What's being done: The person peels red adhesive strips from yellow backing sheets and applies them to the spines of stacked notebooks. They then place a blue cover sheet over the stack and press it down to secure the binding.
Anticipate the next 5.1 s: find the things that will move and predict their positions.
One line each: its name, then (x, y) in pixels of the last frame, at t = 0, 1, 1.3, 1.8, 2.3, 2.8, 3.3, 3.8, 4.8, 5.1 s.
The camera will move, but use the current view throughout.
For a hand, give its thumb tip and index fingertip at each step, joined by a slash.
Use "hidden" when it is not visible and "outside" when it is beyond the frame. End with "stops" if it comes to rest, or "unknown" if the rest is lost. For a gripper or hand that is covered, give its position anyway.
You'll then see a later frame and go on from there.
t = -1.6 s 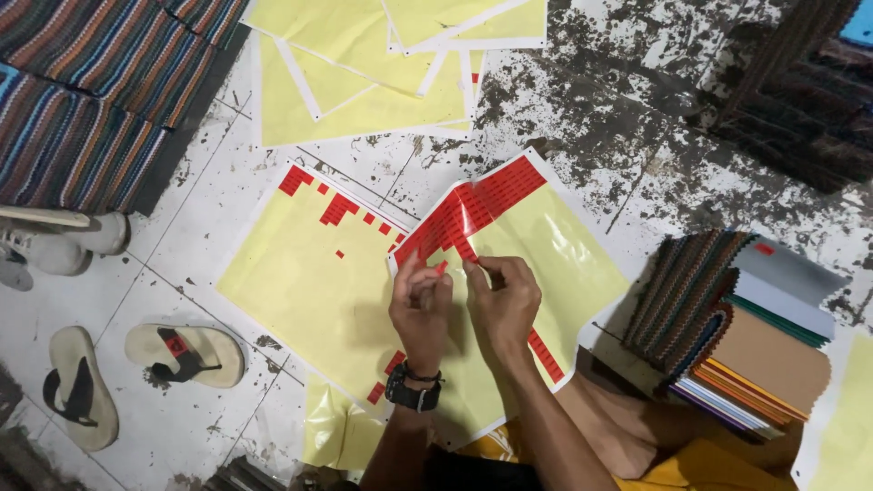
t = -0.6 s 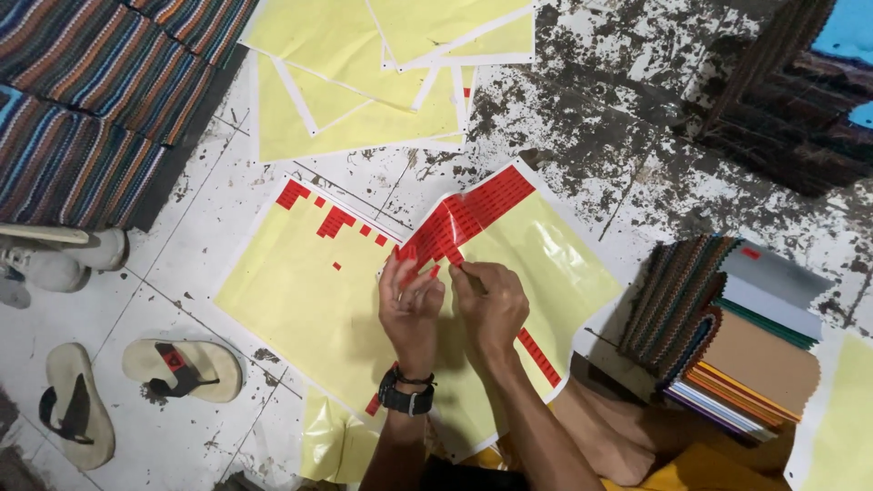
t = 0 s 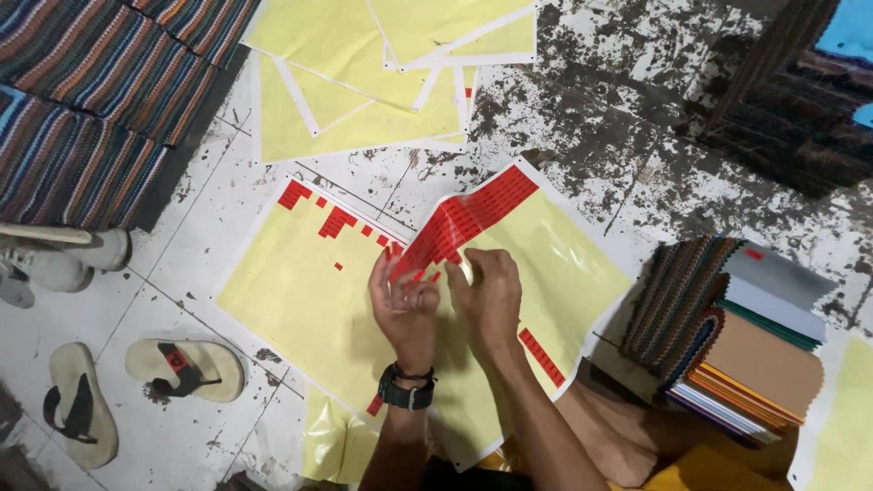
multicolored fabric swatch stack with blue cover: (757, 342) (757, 342) (757, 342) (757, 342) (734, 346) (721, 337) (722, 336) (727, 337) (716, 333) (729, 338)
left hand: (441, 287)/(385, 260) (380, 276)/(351, 259) (386, 276)/(359, 252) (477, 242)/(470, 224) (797, 245)/(784, 262) (732, 213)/(730, 218) (732, 224)/(729, 226) (720, 230)/(720, 226) stops
right hand: (451, 269)/(465, 257) (449, 257)/(463, 251) (449, 260)/(454, 262) (517, 304)/(557, 268) (808, 275)/(818, 258) (767, 276)/(772, 286) (771, 266)/(777, 253) (773, 270)/(765, 268) (750, 276)/(758, 275) (758, 295)/(763, 291)

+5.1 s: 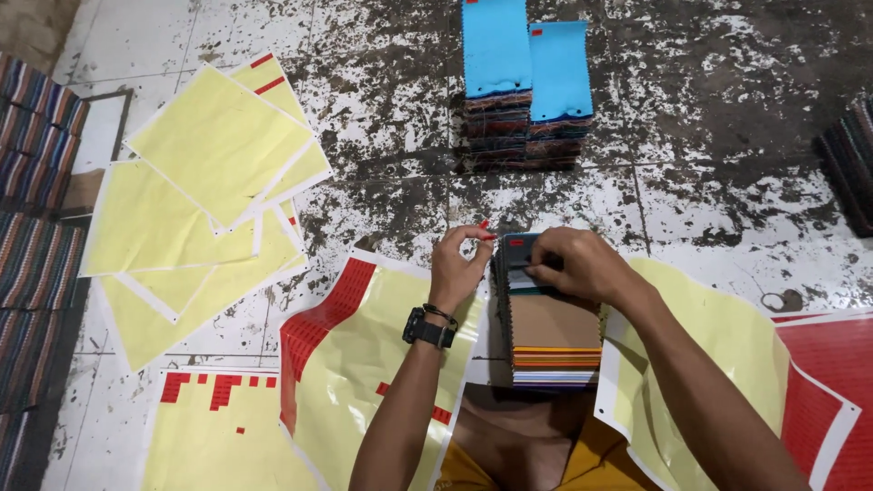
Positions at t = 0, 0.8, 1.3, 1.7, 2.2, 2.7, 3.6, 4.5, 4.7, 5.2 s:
small red sticker: hidden (492, 237) (511, 247) (509, 247) (517, 243) hidden hidden hidden hidden hidden
small red sticker: hidden hidden hidden hidden hidden hidden (502, 220) (511, 241) stops
left hand: (486, 244)/(489, 239) (486, 253)/(491, 240) (494, 269)/(510, 248) (492, 267)/(509, 246) (484, 262)/(484, 220) (496, 252)/(516, 243) (489, 262)/(496, 220) (494, 265)/(504, 221) (495, 267)/(504, 224) (482, 260)/(495, 237)
right hand: (535, 272)/(535, 268) (534, 267)/(539, 260) (521, 253)/(520, 252) (521, 254)/(518, 252) (527, 250)/(527, 252) (524, 245)/(527, 246) (521, 256)/(519, 253) (523, 253)/(522, 251) (526, 257)/(524, 252) (525, 246)/(526, 248)

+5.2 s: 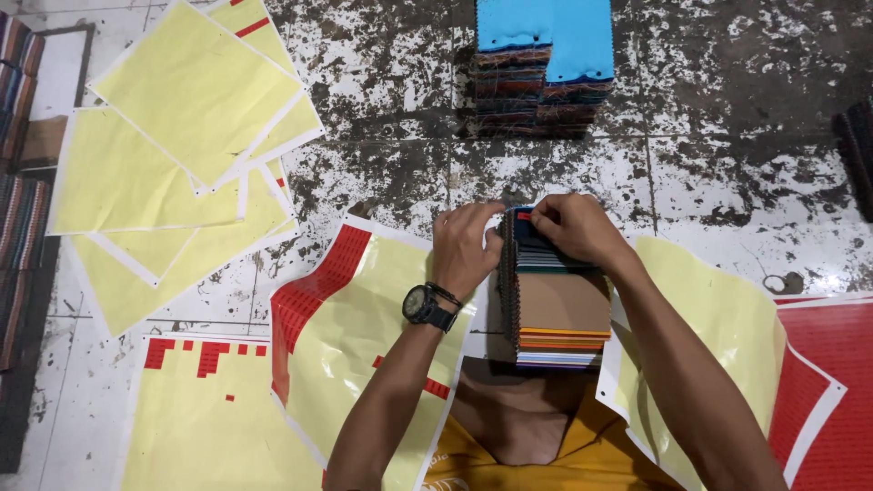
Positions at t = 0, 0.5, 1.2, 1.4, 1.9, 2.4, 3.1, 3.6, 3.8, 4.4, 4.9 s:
left hand: (488, 233)/(503, 208) (501, 230)/(519, 222) (502, 227)/(519, 200) (500, 228)/(516, 201) (506, 230)/(519, 204) (495, 229)/(516, 223) (481, 222)/(501, 195) (519, 221)/(525, 192) (520, 227)/(525, 195) (495, 225)/(520, 219) (489, 224)/(512, 208)
right hand: (535, 219)/(534, 220) (542, 224)/(542, 203) (536, 234)/(531, 230) (536, 228)/(535, 228) (535, 223)/(536, 225) (536, 220)/(539, 218) (546, 220)/(553, 225) (540, 232)/(537, 227) (535, 235)/(536, 232) (535, 222)/(539, 221) (549, 216)/(550, 216)

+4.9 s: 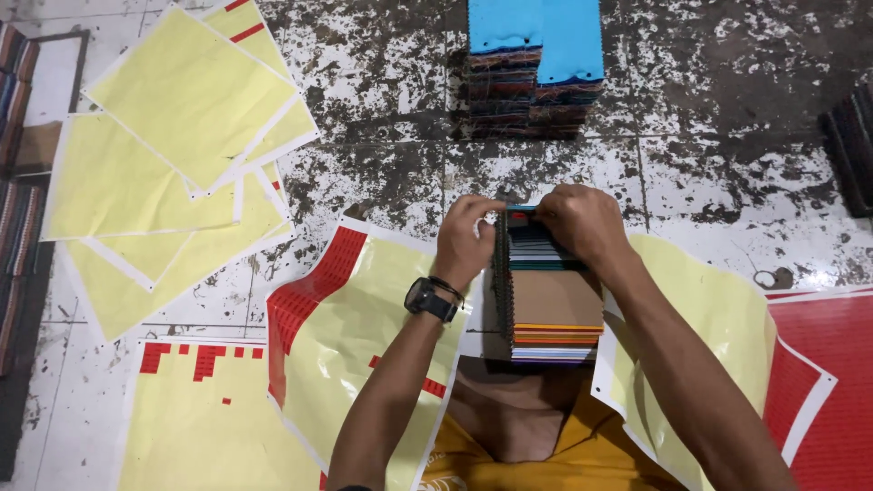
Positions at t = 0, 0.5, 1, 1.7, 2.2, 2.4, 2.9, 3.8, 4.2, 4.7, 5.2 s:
small red sticker: hidden (506, 226) (516, 229) (523, 215) (524, 215) (524, 216) (519, 214) hidden hidden hidden hidden
left hand: (483, 222)/(506, 207) (512, 183)/(524, 174) (520, 184)/(525, 182) (467, 184)/(472, 192) (503, 229)/(512, 216) (503, 223)/(515, 218) (489, 222)/(505, 218) (476, 177)/(476, 169) (483, 219)/(498, 213) (499, 221)/(514, 216) (494, 222)/(507, 218)
right hand: (542, 214)/(543, 214) (523, 233)/(516, 224) (522, 234)/(520, 237) (530, 222)/(529, 223) (526, 220)/(529, 223) (529, 229)/(531, 220) (546, 215)/(553, 217) (524, 222)/(526, 223) (526, 220)/(529, 221) (535, 223)/(534, 205) (547, 212)/(555, 214)

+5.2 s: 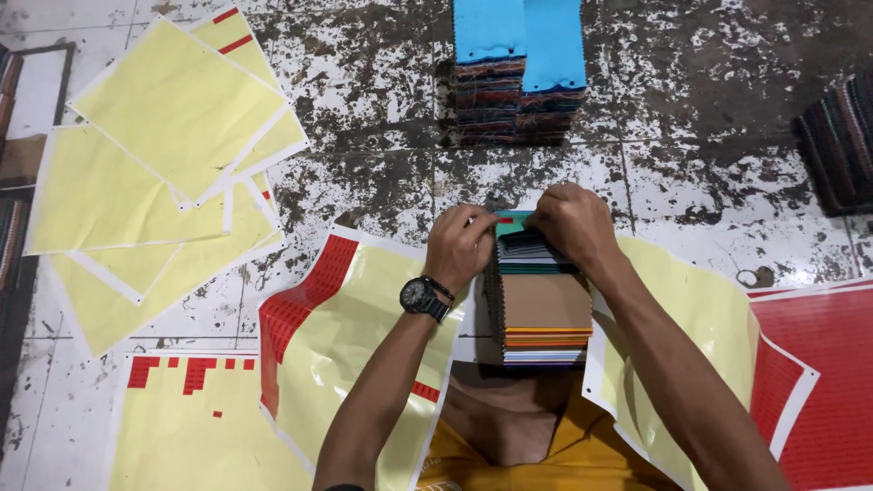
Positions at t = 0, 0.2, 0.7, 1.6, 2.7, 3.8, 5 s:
multicolored fabric swatch stack with blue cover: (543, 288) (541, 289) (541, 289) (542, 292) (540, 287) (543, 320) (535, 278)
left hand: (482, 227)/(495, 223) (480, 222)/(493, 219) (482, 217)/(494, 215) (508, 222)/(517, 240) (498, 202)/(509, 208) (524, 280)/(551, 276) (527, 212)/(512, 190)
right hand: (534, 217)/(542, 219) (532, 222)/(532, 210) (528, 216)/(536, 221) (538, 282)/(503, 218) (541, 246)/(532, 220) (552, 373)/(552, 358) (564, 409)/(640, 294)

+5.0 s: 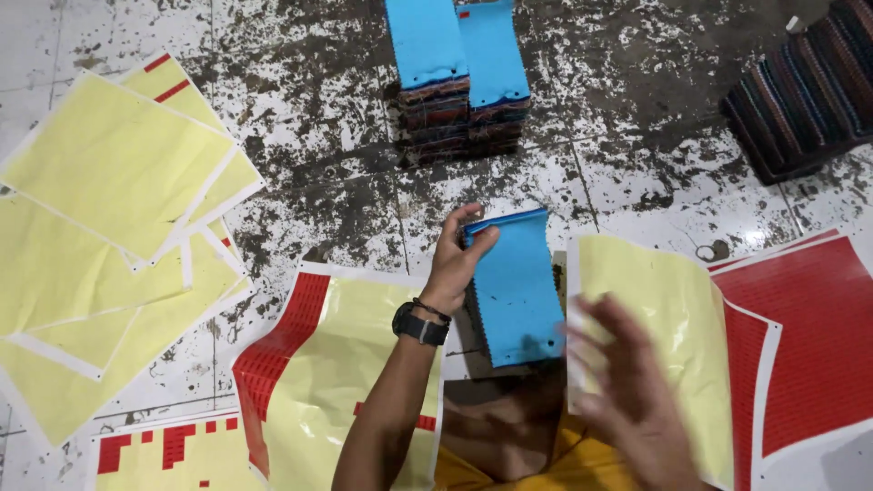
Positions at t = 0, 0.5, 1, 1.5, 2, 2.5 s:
multicolored fabric swatch stack with blue cover: (516, 289) (522, 297) (581, 207) (574, 97) (545, 101) (550, 95)
left hand: (498, 227)/(480, 205) (503, 261)/(479, 204) (563, 269)/(541, 232) (571, 118)/(537, 153) (545, 121)/(516, 161) (552, 125)/(516, 159)
right hand: (565, 422)/(618, 296) (528, 290)/(516, 246) (600, 159)/(598, 145) (589, 48)/(576, 66) (553, 60)/(548, 65) (559, 49)/(551, 55)

